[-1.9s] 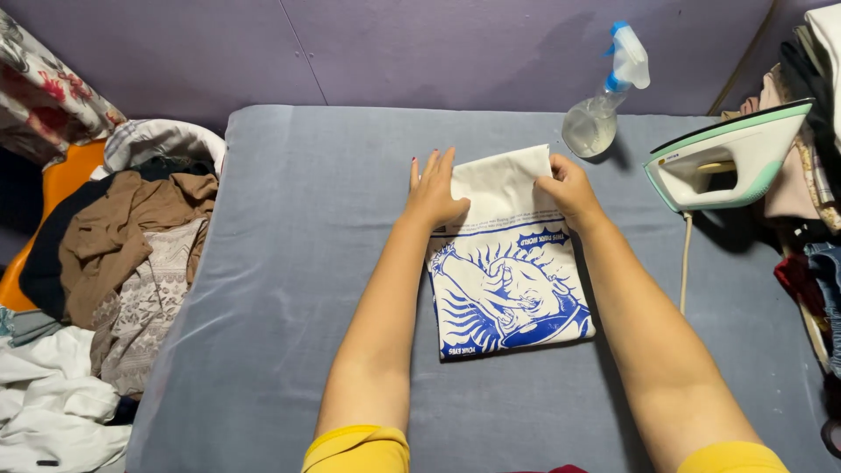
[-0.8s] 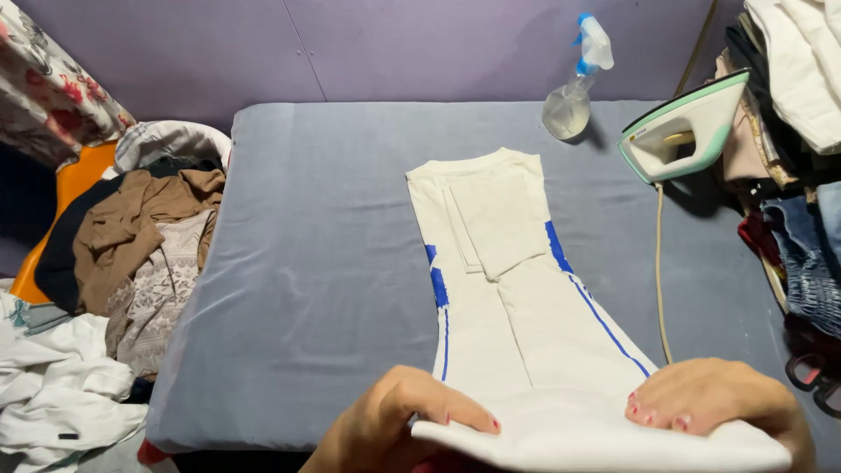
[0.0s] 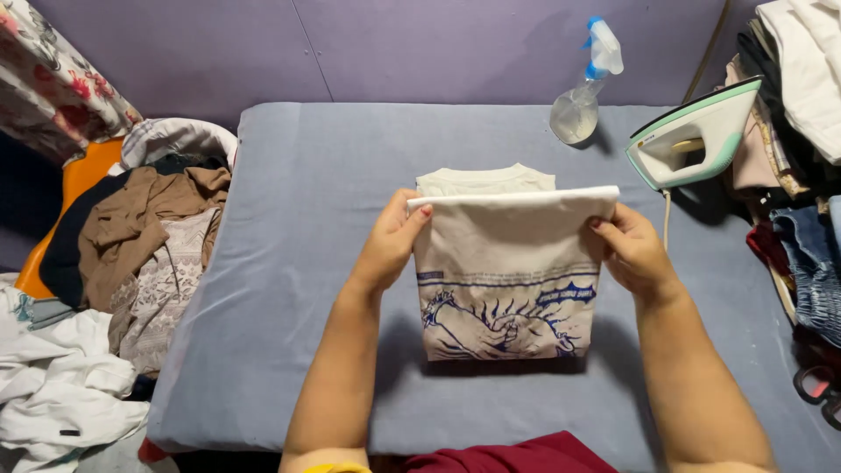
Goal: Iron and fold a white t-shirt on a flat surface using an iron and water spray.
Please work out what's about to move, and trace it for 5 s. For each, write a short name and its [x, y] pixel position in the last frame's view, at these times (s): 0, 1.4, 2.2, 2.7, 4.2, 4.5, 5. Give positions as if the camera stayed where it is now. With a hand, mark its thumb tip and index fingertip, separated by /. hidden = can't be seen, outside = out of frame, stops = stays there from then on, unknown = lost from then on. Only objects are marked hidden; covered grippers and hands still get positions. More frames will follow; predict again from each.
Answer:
white t-shirt with blue print: [507, 267] [502, 253] [491, 245] [490, 240] [488, 253] [489, 257] [497, 257]
left hand: [427, 212]/[431, 210] [447, 211]/[423, 206] [439, 291]/[423, 282] [434, 306]/[429, 305] [531, 345]/[519, 290] [527, 337]/[526, 329] [508, 254]/[496, 233]
right hand: [597, 226]/[584, 214] [549, 192]/[565, 182] [565, 272]/[576, 256] [567, 298]/[565, 299] [569, 271]/[568, 269] [553, 191]/[551, 184] [524, 178]/[530, 164]

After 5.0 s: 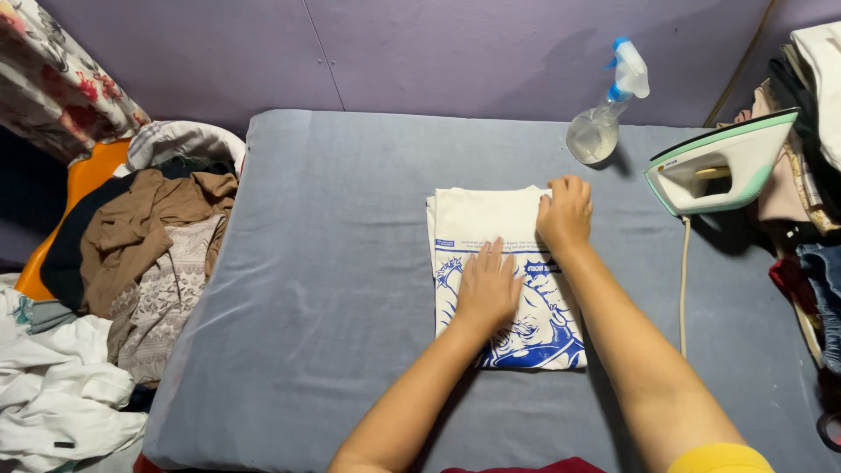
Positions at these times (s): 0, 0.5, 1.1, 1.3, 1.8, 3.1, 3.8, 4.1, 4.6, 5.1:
white and mint green iron: [720, 167] [720, 167] [720, 167] [720, 167] [707, 174] [523, 290] [559, 337] [589, 232] [691, 184] [708, 233]
left hand: [522, 281]/[510, 258] [483, 227]/[457, 197] [531, 246]/[506, 206] [538, 259]/[512, 217] [520, 299]/[479, 262] [435, 365]/[420, 339] [453, 339]/[437, 307] [542, 388]/[530, 322] [512, 356]/[521, 326] [516, 328]/[524, 309]
right hand: [540, 200]/[547, 187] [504, 227]/[524, 200] [484, 332]/[503, 287] [598, 263]/[618, 245] [715, 196]/[748, 186] [514, 272]/[540, 257] [550, 312]/[573, 301] [574, 200]/[600, 197] [712, 174]/[729, 177] [703, 275]/[739, 270]

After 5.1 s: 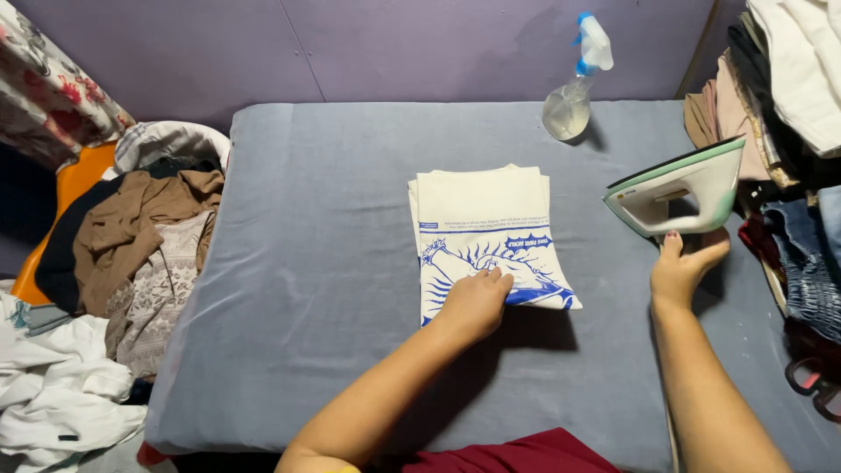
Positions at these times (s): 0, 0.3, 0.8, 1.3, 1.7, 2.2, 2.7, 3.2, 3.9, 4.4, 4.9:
white t-shirt with blue print: [489, 244] [501, 204] [504, 202] [522, 278] [526, 269] [518, 265] stops
white and mint green iron: [678, 192] [688, 187] [688, 187] [688, 187] [688, 187] [688, 187] [675, 166] [562, 247] [550, 299] [676, 307] [625, 227]
left hand: [498, 296]/[506, 277] [510, 223]/[517, 216] [464, 168]/[478, 172] [432, 243]/[441, 247] [426, 243]/[414, 237] [444, 288]/[422, 270] [479, 240]/[459, 212] [482, 249]/[468, 216] [479, 246]/[470, 217] [523, 285]/[497, 240] [554, 370]/[540, 310]
right hand: [681, 236]/[715, 228] [564, 280]/[570, 257] [586, 221]/[566, 211] [591, 256]/[583, 244] [597, 252]/[605, 242] [622, 299]/[645, 280] [689, 187]/[711, 179] [550, 210]/[575, 197] [544, 274]/[567, 260] [674, 270]/[704, 269] [624, 193]/[649, 188]

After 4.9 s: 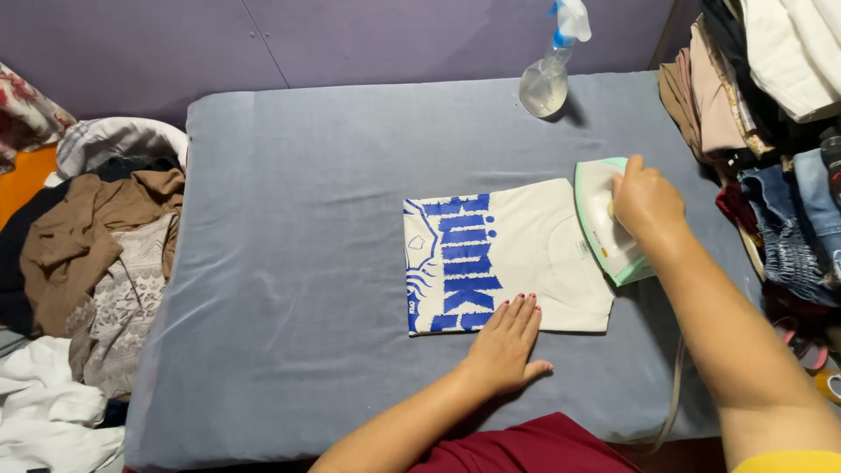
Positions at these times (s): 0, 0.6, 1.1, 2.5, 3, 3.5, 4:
white t-shirt with blue print: [505, 260] [505, 260] [513, 255] [544, 250] outside outside outside
white and mint green iron: [615, 218] [663, 49] [649, 68] [740, 64] stops
left hand: [551, 367]/[533, 307] [511, 334]/[501, 288] [431, 253]/[414, 236] [481, 215]/[480, 212] outside outside outside
right hand: [610, 182]/[635, 175] [679, 61]/[707, 40] [644, 102]/[686, 90] [651, 212]/[642, 201] outside outside outside

